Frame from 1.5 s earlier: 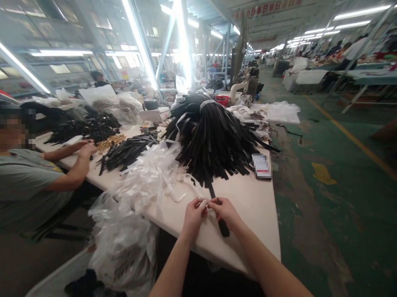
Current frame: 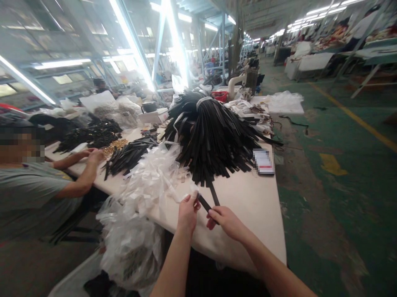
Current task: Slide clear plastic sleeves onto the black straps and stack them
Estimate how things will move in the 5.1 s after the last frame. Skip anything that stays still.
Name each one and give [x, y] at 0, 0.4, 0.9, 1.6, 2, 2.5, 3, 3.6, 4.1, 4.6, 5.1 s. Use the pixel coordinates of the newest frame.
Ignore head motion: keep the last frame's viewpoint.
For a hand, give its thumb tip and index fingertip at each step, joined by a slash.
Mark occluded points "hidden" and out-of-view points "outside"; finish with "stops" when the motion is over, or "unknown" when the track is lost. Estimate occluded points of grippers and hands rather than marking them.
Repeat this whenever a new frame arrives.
black strap: [221, 219] [214, 221] [221, 225] [218, 230] [220, 240] [215, 223] [203, 195] [197, 187] [175, 158] [192, 178] [194, 178]
clear plastic sleeve: [187, 183] [173, 186] [190, 186] [182, 192] [182, 193] [188, 192] [174, 171] [169, 167] [111, 68] [162, 158] [171, 159]
left hand: [199, 192]/[198, 198] [192, 201]/[193, 206] [205, 210]/[206, 218] [200, 210]/[202, 214] [201, 222]/[204, 223] [205, 208]/[216, 214] [195, 187]/[202, 189] [185, 176]/[194, 175] [161, 141]/[157, 131] [189, 171]/[192, 172] [198, 179]/[200, 182]
right hand: [208, 211]/[208, 221] [205, 217]/[208, 228] [211, 223]/[210, 235] [216, 230]/[215, 244] [221, 247]/[218, 260] [217, 228]/[214, 239] [205, 198]/[206, 210] [194, 191]/[196, 200] [188, 173]/[186, 181] [195, 184]/[197, 190] [199, 189]/[203, 196]

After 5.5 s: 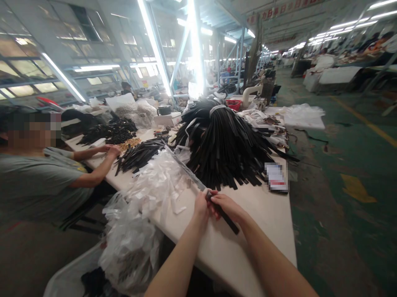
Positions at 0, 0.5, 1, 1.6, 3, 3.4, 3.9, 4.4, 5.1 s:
black strap: [202, 187] [199, 184] [201, 183] [211, 199] [231, 171] [248, 198] [229, 205] [233, 211] [233, 211]
clear plastic sleeve: [185, 168] [187, 170] [191, 173] [191, 167] [216, 201] [222, 208] [214, 204] [211, 209] [211, 209]
left hand: [208, 189]/[211, 192] [205, 188]/[209, 190] [212, 189]/[214, 192] [198, 178]/[200, 177] [210, 220]/[209, 199] [202, 225]/[210, 218] [195, 214]/[203, 204] [196, 214]/[198, 204] [190, 179]/[193, 179]
right hand: [210, 199]/[211, 207] [210, 200]/[212, 209] [212, 198]/[215, 207] [208, 201]/[208, 207] [294, 145]/[289, 151] [329, 196]/[329, 201] [235, 188]/[237, 188] [220, 214]/[218, 216] [217, 195]/[218, 201]

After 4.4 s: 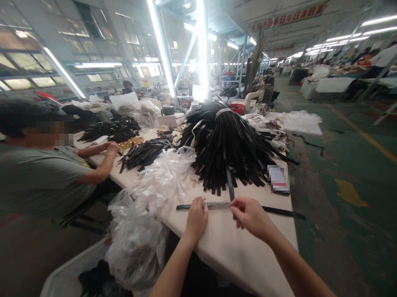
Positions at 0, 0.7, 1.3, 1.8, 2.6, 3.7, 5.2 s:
black strap: [230, 175] [227, 177] [232, 186] [232, 188] [229, 190] stops
clear plastic sleeve: hidden [191, 169] [210, 185] [210, 183] [207, 184] stops
left hand: [205, 209]/[208, 200] [198, 177]/[201, 176] [211, 187]/[213, 191] [223, 190]/[220, 194] [219, 194]/[217, 195] [218, 191]/[218, 193] [213, 185]/[213, 188]
right hand: [232, 208]/[230, 210] [227, 191]/[227, 197] [223, 196]/[223, 199] [226, 195]/[225, 198] [222, 196]/[222, 197] [225, 197]/[223, 196] [224, 193]/[220, 200]

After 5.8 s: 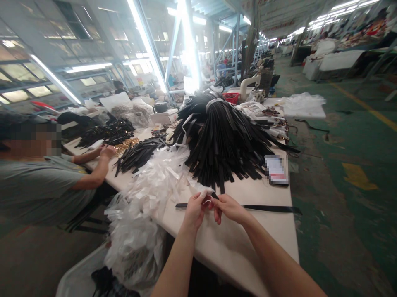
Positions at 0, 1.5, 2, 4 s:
black strap: [222, 190] [230, 225] [237, 233] [204, 288]
clear plastic sleeve: [196, 184] [189, 194] [196, 212] hidden
left hand: [207, 191]/[210, 195] [202, 213]/[205, 215] [204, 221]/[206, 223] unknown
right hand: [211, 198]/[211, 209] [211, 231]/[211, 247] [213, 246]/[216, 260] outside

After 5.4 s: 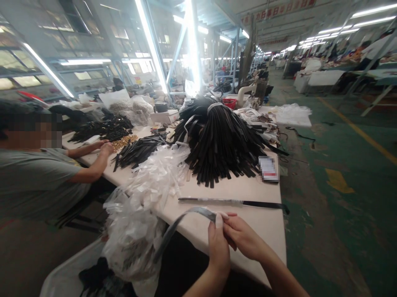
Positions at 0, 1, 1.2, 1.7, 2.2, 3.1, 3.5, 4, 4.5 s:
black strap: [202, 211] [199, 197] [203, 190] [201, 202] [200, 200] [192, 205] [190, 210] [230, 194] [230, 192]
clear plastic sleeve: [184, 214] [190, 196] [190, 184] [201, 200] [200, 199] [207, 206] [196, 206] [207, 203] [211, 195]
left hand: [216, 210]/[223, 213] [210, 197]/[214, 197] [221, 198]/[227, 202] [188, 194]/[194, 194] [192, 192]/[195, 192] [199, 190]/[195, 184] [197, 183]/[197, 188] [199, 213]/[201, 205] [189, 203]/[192, 195]
right hand: [219, 221]/[225, 239] [224, 214]/[226, 226] [222, 212]/[223, 224] [235, 216]/[236, 225] [235, 211]/[235, 218] [172, 174]/[172, 169] [193, 154]/[195, 152] [276, 164]/[280, 165] [288, 187]/[306, 185]

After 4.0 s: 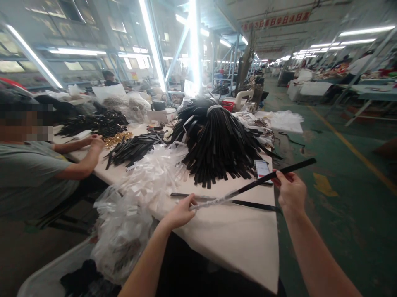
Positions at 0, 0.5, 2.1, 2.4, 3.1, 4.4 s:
black strap: [232, 195] [231, 194] [224, 197] stops
clear plastic sleeve: [207, 204] [210, 196] [206, 196] stops
black strap: hidden hidden hidden [217, 153] [224, 163] [213, 193]
clear plastic sleeve: hidden hidden hidden hidden [150, 197] [187, 191]
left hand: [199, 214]/[202, 206] [188, 204]/[192, 196] [187, 202]/[191, 191] [186, 202]/[191, 193] [159, 205]/[157, 205] [202, 192]/[202, 195]
right hand: [275, 168]/[278, 169] [284, 190]/[301, 188] [225, 167]/[224, 168] [217, 158]/[217, 161] [233, 190]/[233, 189] [210, 203]/[208, 203]

